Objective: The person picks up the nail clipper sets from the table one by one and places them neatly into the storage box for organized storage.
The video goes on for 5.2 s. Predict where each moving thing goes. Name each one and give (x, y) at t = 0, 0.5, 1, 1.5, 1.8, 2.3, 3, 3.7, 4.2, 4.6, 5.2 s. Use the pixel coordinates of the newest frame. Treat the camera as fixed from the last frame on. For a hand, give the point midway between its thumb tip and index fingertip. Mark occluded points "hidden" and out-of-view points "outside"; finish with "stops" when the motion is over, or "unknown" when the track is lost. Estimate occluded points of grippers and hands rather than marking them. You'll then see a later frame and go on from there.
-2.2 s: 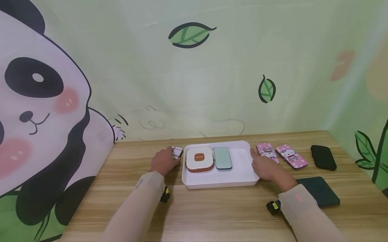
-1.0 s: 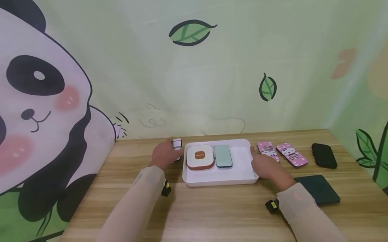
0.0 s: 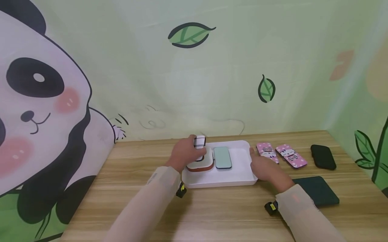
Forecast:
black and white plaid nail clipper case: (199, 146) (211, 147) (222, 148) (228, 149) (232, 151) (237, 152) (241, 153) (243, 157) (242, 159) stops
left hand: (197, 143) (208, 143) (218, 145) (223, 144) (228, 147) (231, 147) (237, 152) (237, 159) (235, 161) (235, 159) (232, 156)

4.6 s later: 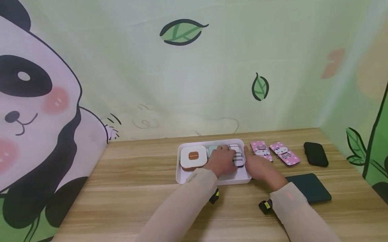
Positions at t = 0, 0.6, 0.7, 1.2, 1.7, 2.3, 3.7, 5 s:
left hand: (229, 157) (227, 155) (227, 154) (219, 147) (211, 146) (203, 148) (191, 143) (192, 160)

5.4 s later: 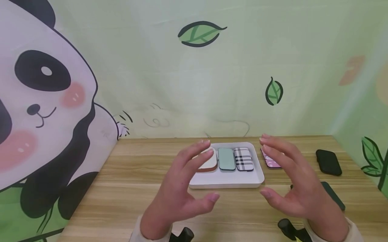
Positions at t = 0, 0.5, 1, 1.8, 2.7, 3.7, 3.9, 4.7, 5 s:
left hand: (212, 168) (205, 154) (202, 144) (190, 149) (188, 156) stops
right hand: (254, 166) (257, 164) (258, 161) (260, 161) (253, 159) (265, 150) (271, 153) (287, 181) (296, 190)

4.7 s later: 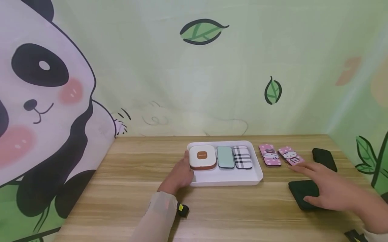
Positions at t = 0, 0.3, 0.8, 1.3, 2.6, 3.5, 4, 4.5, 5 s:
large dark green nail clipper case: (309, 195) (309, 195) (310, 195) (307, 192) (264, 160) (224, 153) (212, 151) (203, 152) (202, 153)
right hand: (286, 179) (293, 187) (293, 189) (288, 188) (250, 157) (215, 151) (204, 150) (196, 150) (195, 152)

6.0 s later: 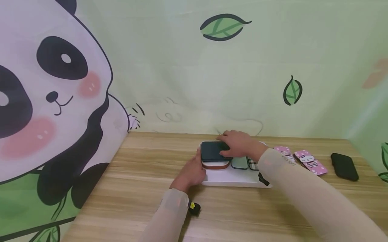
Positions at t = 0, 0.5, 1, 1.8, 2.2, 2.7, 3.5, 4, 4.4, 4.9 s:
small black nail clipper case: (344, 167) (344, 167) (344, 167) (344, 167) (345, 167) (344, 167) (340, 162) (340, 162) (340, 161) (316, 145)
right hand: (215, 145) (232, 139) (258, 142) (306, 148) (324, 154) (323, 156) (318, 155) unknown

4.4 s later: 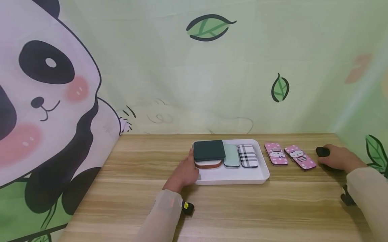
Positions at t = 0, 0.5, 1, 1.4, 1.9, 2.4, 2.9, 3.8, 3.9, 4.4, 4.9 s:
small black nail clipper case: (326, 154) (302, 139) (285, 137) (268, 139) (247, 144) (236, 147) (232, 150) (232, 154) stops
right hand: (309, 150) (288, 138) (271, 136) (256, 137) (239, 142) (229, 145) (226, 148) (226, 153) stops

